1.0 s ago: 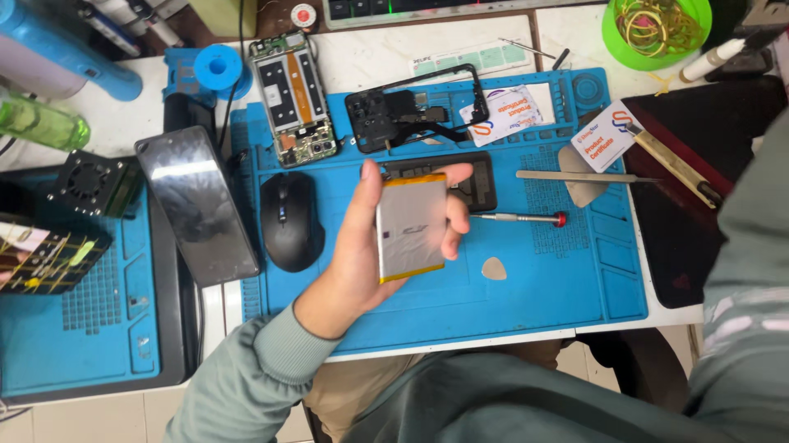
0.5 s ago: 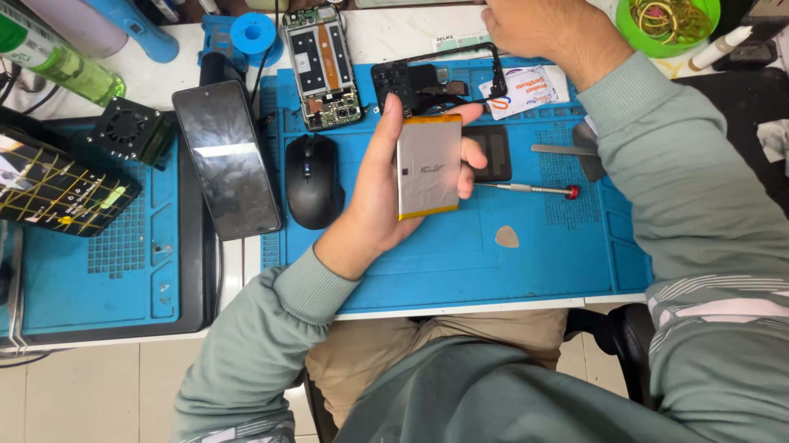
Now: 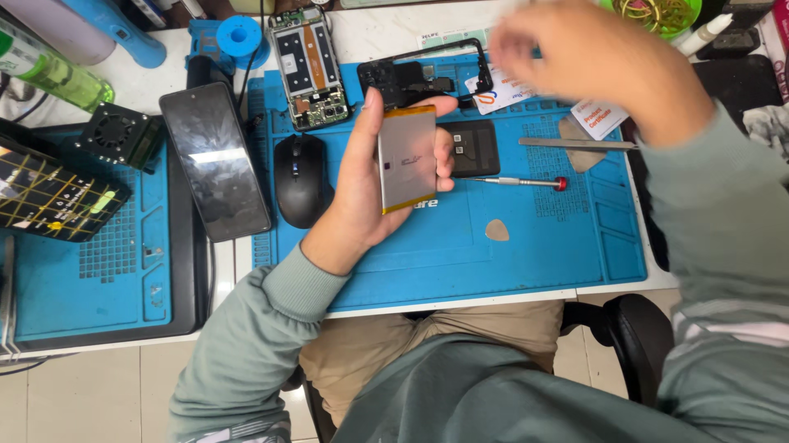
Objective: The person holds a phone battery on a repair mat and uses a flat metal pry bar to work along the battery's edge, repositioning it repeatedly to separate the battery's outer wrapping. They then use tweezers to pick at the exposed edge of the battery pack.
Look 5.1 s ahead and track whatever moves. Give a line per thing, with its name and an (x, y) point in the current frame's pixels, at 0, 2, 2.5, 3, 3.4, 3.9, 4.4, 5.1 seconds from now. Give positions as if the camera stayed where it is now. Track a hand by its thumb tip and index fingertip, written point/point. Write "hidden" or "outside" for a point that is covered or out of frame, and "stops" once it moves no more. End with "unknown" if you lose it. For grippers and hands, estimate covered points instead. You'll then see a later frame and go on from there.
silver phone battery with yellow edges: (408, 160) (435, 261) (472, 244) (452, 222) (472, 307) (509, 301) (464, 327) (486, 349)
metal tweezers: (582, 144) (582, 144) (582, 144) (582, 144) (559, 159) (563, 132) hidden hidden
left hand: (367, 91)/(454, 103) (423, 210)/(449, 194) (475, 234)/(480, 207) (457, 223)/(451, 181) (479, 319)/(463, 259) (464, 289)/(511, 244) (419, 311)/(476, 277) (456, 325)/(510, 308)

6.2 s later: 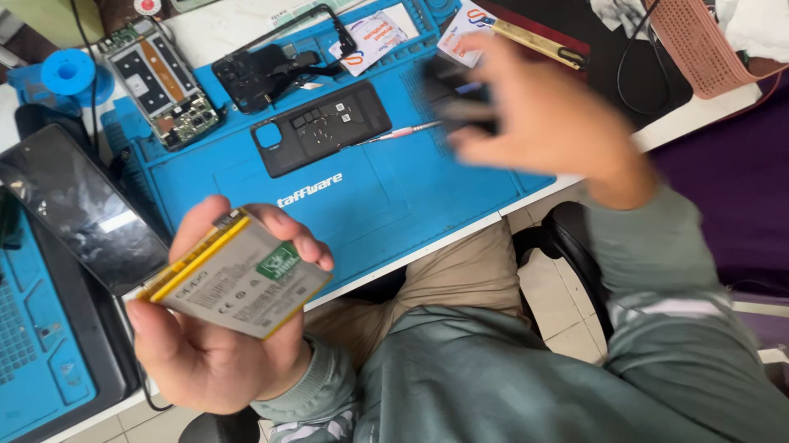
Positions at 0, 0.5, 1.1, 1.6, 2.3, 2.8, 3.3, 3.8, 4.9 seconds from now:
silver phone battery with yellow edges: (240, 277) (310, 241) (320, 208) (335, 205) (359, 196) (347, 184) (360, 197) (377, 195) (387, 195)
metal tweezers: (469, 112) (588, 114) (602, 110) (611, 100) (481, 25) (456, 34) (482, 62) (486, 93) (473, 150)
black computer mouse: (459, 96) (587, 108) (588, 90) (596, 79) (577, 78) (550, 78) hidden hidden hidden
left hand: (128, 306)/(225, 224) (228, 243)/(306, 172) (250, 196)/(318, 133) (269, 192)/(327, 130) (290, 180)/(351, 134) (274, 173)/(337, 127) (288, 173)/(358, 137) (366, 195)/(347, 119) (373, 187)/(382, 160)
right hand: (465, 152)/(460, 54) (573, 138)/(574, 76) (571, 114)/(614, 59) (578, 109)/(620, 61) (533, 31)/(514, 17) (436, 53)/(443, 15) (503, 60)/(477, 36) (507, 90)/(457, 86) (432, 166)/(427, 136)

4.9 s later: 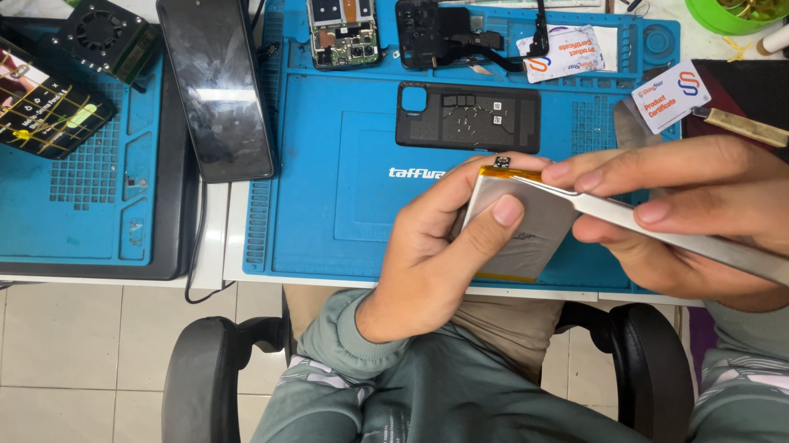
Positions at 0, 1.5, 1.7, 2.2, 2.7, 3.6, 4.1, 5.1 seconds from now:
silver phone battery with yellow edges: (518, 225) (521, 236) (519, 232) (522, 241) (516, 246) (523, 251) stops
metal tweezers: (660, 229) (658, 245) (658, 250) (666, 248) (657, 262) (661, 254) (656, 267) (662, 258)
left hand: (511, 208)/(533, 181) (524, 220)/(538, 188) (519, 217)/(535, 185) (522, 227)/(540, 198) (522, 233)/(535, 200) (523, 235)/(536, 205) (524, 233)/(538, 200) (531, 235)/(545, 202)
right hand: (596, 222)/(634, 189) (623, 234)/(580, 202) (624, 231)/(591, 203) (645, 221)/(588, 207) (605, 247)/(598, 216) (643, 237)/(584, 216) (636, 247)/(585, 216) (642, 230)/(588, 205)

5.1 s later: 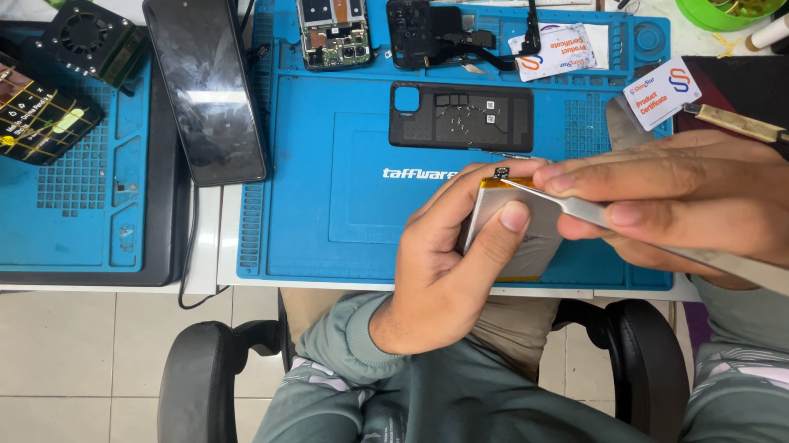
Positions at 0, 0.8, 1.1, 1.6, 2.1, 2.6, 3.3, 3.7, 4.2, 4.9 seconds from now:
silver phone battery with yellow edges: (517, 229) (519, 224) (519, 223) (523, 205) (528, 191) (537, 179) (494, 209) (494, 221) (551, 257) (517, 232)
metal tweezers: (653, 236) (663, 224) (657, 229) (682, 234) (719, 242) (726, 241) (772, 206) (755, 211) (673, 309) (742, 264)
black computer mouse: hidden hidden hidden hidden outside outside (768, 182) (754, 179) (758, 208) (758, 208)
left hand: (521, 213)/(534, 180) (520, 206)/(535, 175) (519, 207)/(534, 178) (515, 199)/(540, 127) (545, 227)/(540, 135) (558, 240)/(561, 158) (444, 177)/(524, 127) (448, 183)/(527, 134) (545, 221)/(581, 198) (560, 249)/(557, 174)
right hand: (633, 209)/(578, 186) (651, 202)/(585, 191) (639, 204)/(573, 187) (618, 164)/(609, 116) (559, 195)/(563, 159) (565, 200)/(577, 177) outside (775, 191)/(771, 175) (603, 249)/(641, 200) (576, 242)/(612, 205)

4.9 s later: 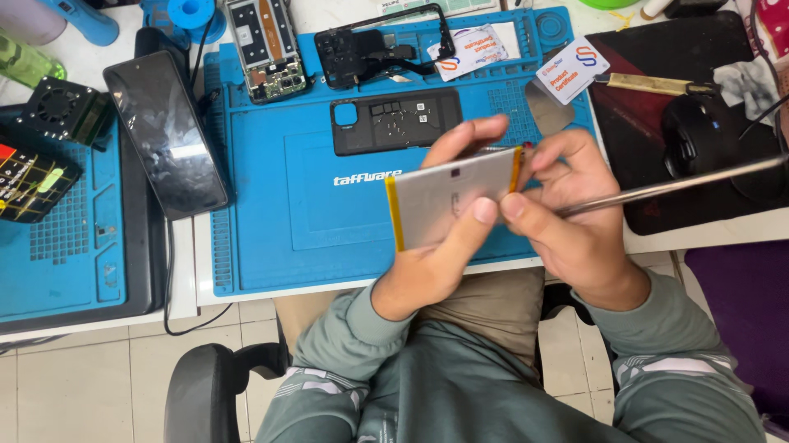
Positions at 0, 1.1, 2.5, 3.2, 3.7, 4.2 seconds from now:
silver phone battery with yellow edges: (454, 201) (439, 214) (406, 193) (406, 210) stops
metal tweezers: (660, 190) (513, 260) (592, 206) (592, 264) (552, 280) (573, 279)
left hand: (489, 206)/(472, 137) (465, 212)/(470, 168) (442, 217)/(400, 146) (446, 233)/(403, 179) (449, 233)/(403, 186) (448, 236)/(404, 193)
right hand: (513, 201)/(538, 161) (490, 179)/(496, 177) (576, 223)/(565, 193) (527, 241)/(548, 225) (506, 245)/(518, 248) (509, 258)/(540, 247)

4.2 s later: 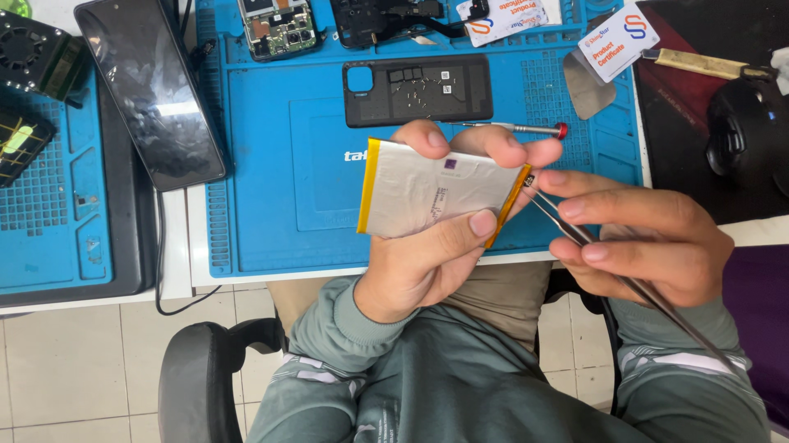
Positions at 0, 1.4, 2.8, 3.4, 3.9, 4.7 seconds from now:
silver phone battery with yellow edges: (441, 193) (482, 242) (470, 225) (507, 250) (507, 244) (398, 157)
metal tweezers: (629, 277) (576, 275) (566, 264) (549, 255) (551, 257) (755, 98)
left hand: (489, 221)/(443, 169) (503, 243)/(538, 209) (486, 241)/(527, 189) (540, 251)/(568, 205) (522, 248)/(567, 212) (428, 209)/(416, 113)
right hand: (549, 247)/(594, 239) (529, 183)/(557, 168) (540, 173)/(553, 158) (532, 177)/(567, 171) (543, 176)/(569, 170) (756, 98)/(741, 81)

